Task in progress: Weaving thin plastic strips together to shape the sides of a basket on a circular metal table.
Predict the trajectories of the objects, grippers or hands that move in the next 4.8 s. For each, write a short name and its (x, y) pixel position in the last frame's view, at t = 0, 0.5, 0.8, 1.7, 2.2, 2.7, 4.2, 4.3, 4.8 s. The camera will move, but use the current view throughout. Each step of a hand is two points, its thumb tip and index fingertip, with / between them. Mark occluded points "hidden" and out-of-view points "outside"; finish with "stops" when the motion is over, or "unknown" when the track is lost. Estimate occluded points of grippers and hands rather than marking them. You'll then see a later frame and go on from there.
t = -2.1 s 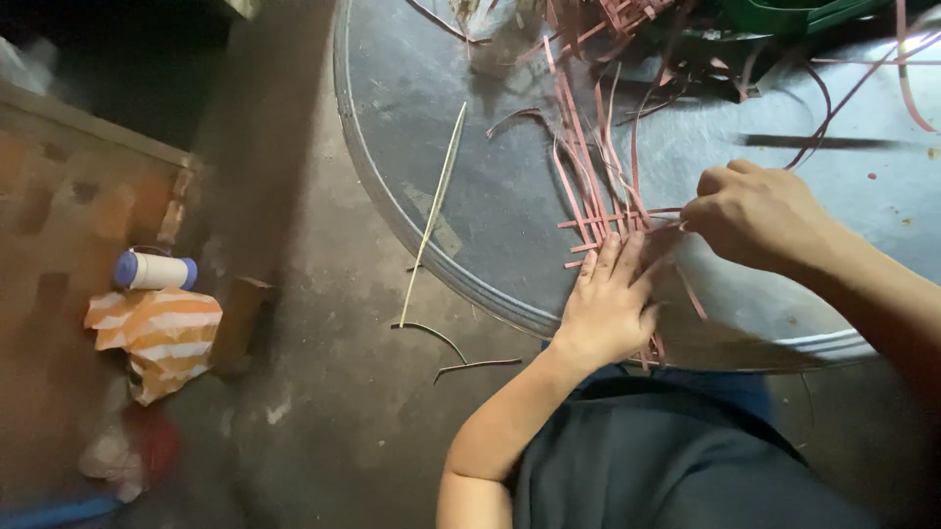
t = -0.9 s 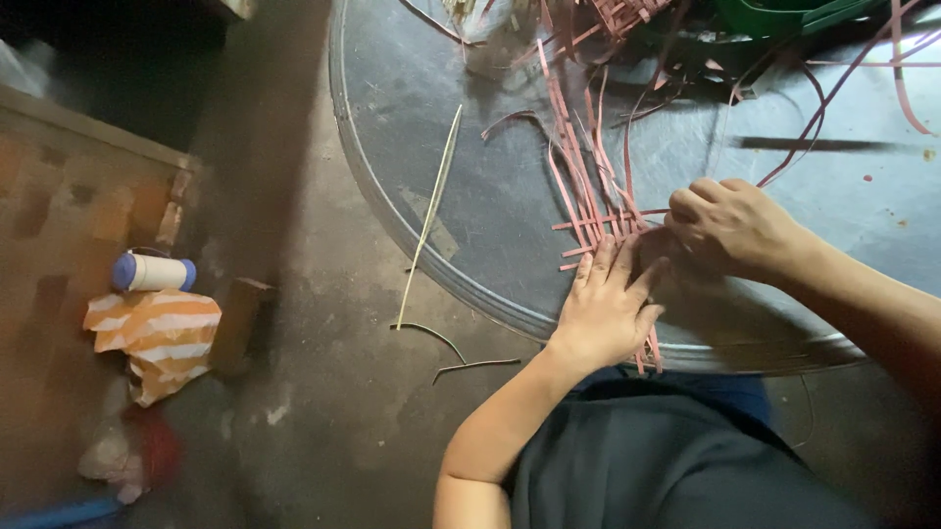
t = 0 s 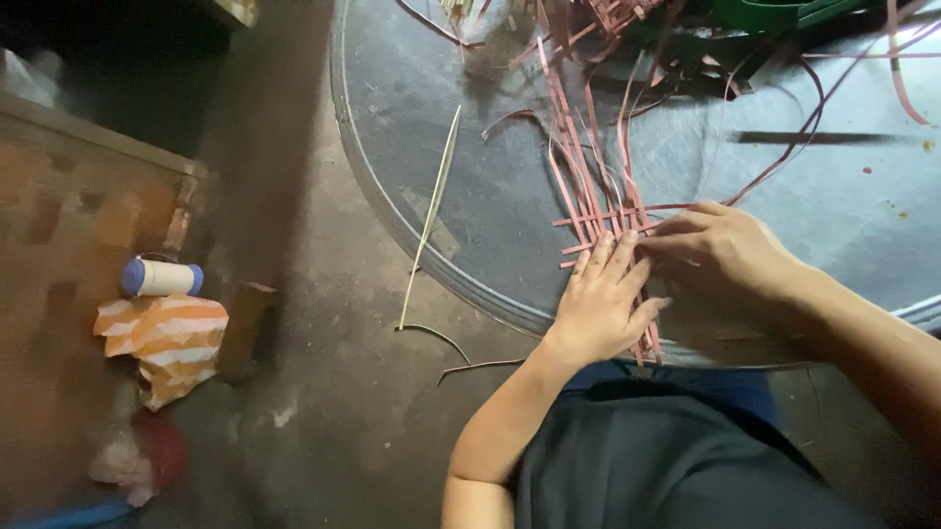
left hand: (662, 301)/(652, 255) (653, 300)/(646, 253) (649, 300)/(652, 256) (645, 289)/(627, 248) (608, 262)/(604, 231) (596, 282)/(571, 245) (608, 294)/(572, 222) (605, 295)/(571, 222) (602, 316)/(600, 298)
right hand: (659, 268)/(641, 248) (649, 267)/(651, 253) (674, 268)/(652, 255) (647, 246)/(635, 229) (631, 262)/(634, 229) (629, 264)/(634, 229) (622, 257)/(623, 233) (616, 257)/(609, 236) (609, 260)/(587, 248)

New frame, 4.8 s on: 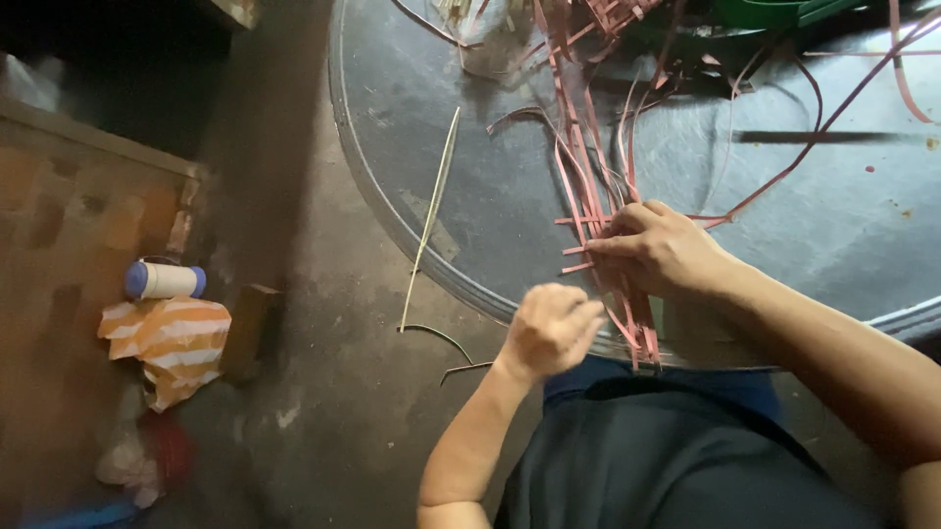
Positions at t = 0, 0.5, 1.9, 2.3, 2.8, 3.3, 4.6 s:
left hand: (603, 319)/(600, 301) (605, 311)/(602, 313) (564, 288)/(558, 296) (553, 272)/(550, 282) (600, 286)/(595, 284) (595, 279)/(582, 236) (603, 271)/(598, 229)
right hand: (610, 262)/(588, 250) (603, 265)/(576, 247) (609, 273)/(583, 245) (609, 272)/(582, 245) (606, 275)/(585, 246) (604, 280)/(583, 245) (610, 283)/(600, 222)

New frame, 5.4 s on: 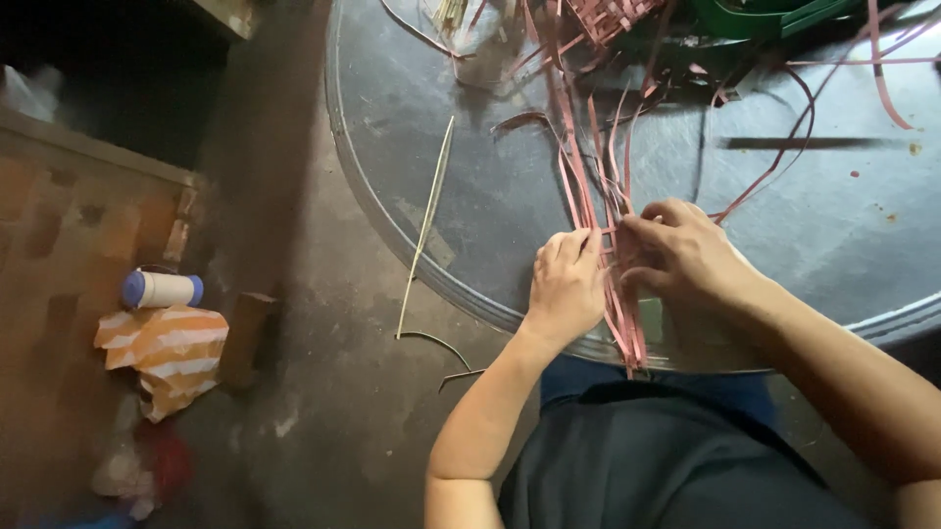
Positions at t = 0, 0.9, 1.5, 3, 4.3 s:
bent dark reddish strip: (451, 56) (451, 56) (451, 56) (451, 56) (459, 77)
left hand: (606, 270)/(600, 232) (608, 267)/(612, 228) (631, 266)/(619, 230) (620, 271)/(639, 244) (611, 273)/(650, 241)
right hand: (625, 280)/(622, 220) (626, 276)/(621, 228) (642, 277)/(635, 231) (517, 105)/(515, 118) (492, 106)/(489, 102)

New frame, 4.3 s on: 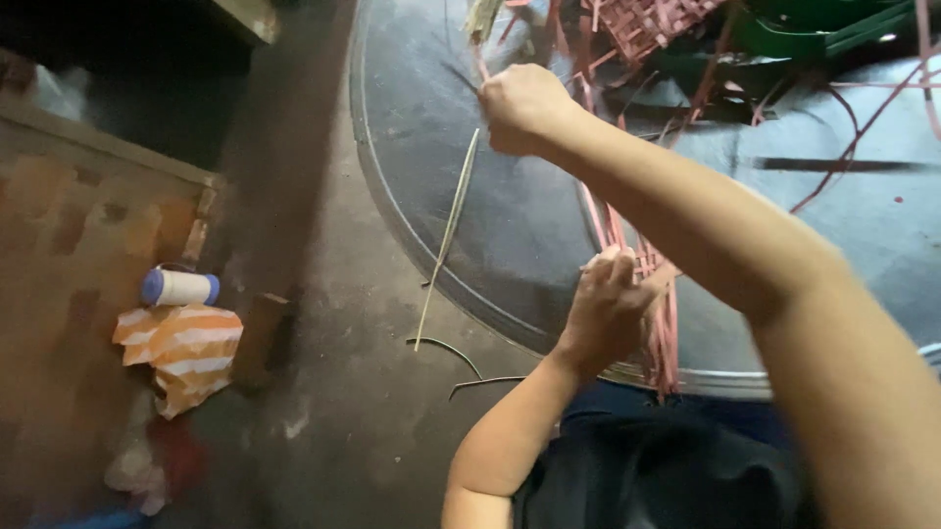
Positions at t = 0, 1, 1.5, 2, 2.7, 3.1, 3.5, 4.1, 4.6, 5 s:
long pink plastic strip: (488, 84) (896, 291) (777, 268) (801, 281) (823, 238) (851, 255) (851, 230) (845, 230) (818, 210) (830, 214)
bent dark reddish strip: (482, 96) (498, 124) stops
left hand: (631, 295)/(673, 264) (659, 293)/(669, 269) (662, 293)/(671, 268) (661, 297)/(669, 268) (653, 294)/(665, 269) (653, 293)/(665, 270) (656, 292)/(664, 270) (649, 295)/(671, 268) (656, 295)/(666, 272) (659, 296)/(667, 272)
right hand: (514, 124)/(510, 119) outside (775, 281)/(756, 223) (723, 283)/(710, 272) (721, 265)/(687, 257) (680, 228)/(683, 232) (699, 225)/(696, 227) (693, 224)/(690, 224) (693, 213)/(692, 205) (690, 203)/(684, 194)

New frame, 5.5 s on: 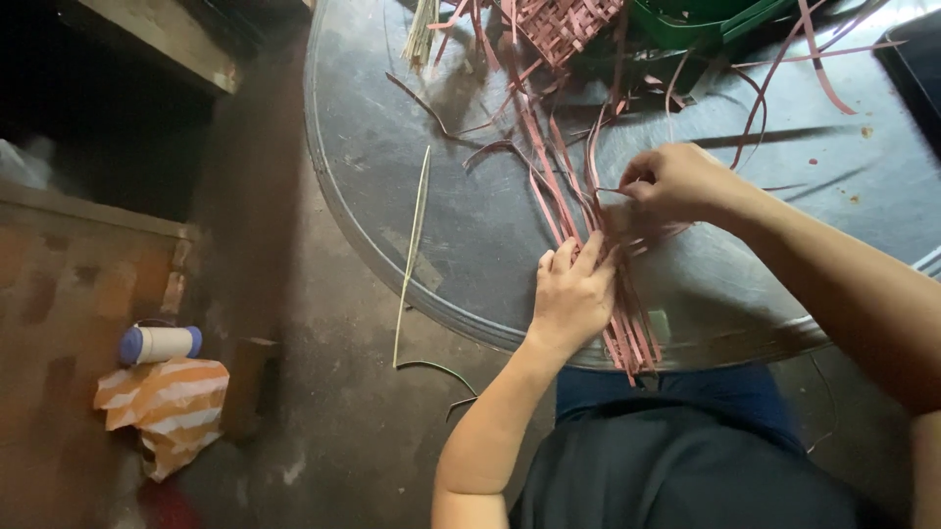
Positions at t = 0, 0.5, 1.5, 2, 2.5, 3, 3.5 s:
long pink plastic strip: (747, 188) (758, 184) (757, 173) (747, 187) (739, 184) (723, 182) (727, 188)
right hand: (624, 191)/(623, 189) (609, 159)/(607, 159) (614, 207)/(612, 210) (611, 212)/(608, 210) (605, 217)/(609, 218) (608, 220)/(607, 219) (665, 219)/(635, 221)

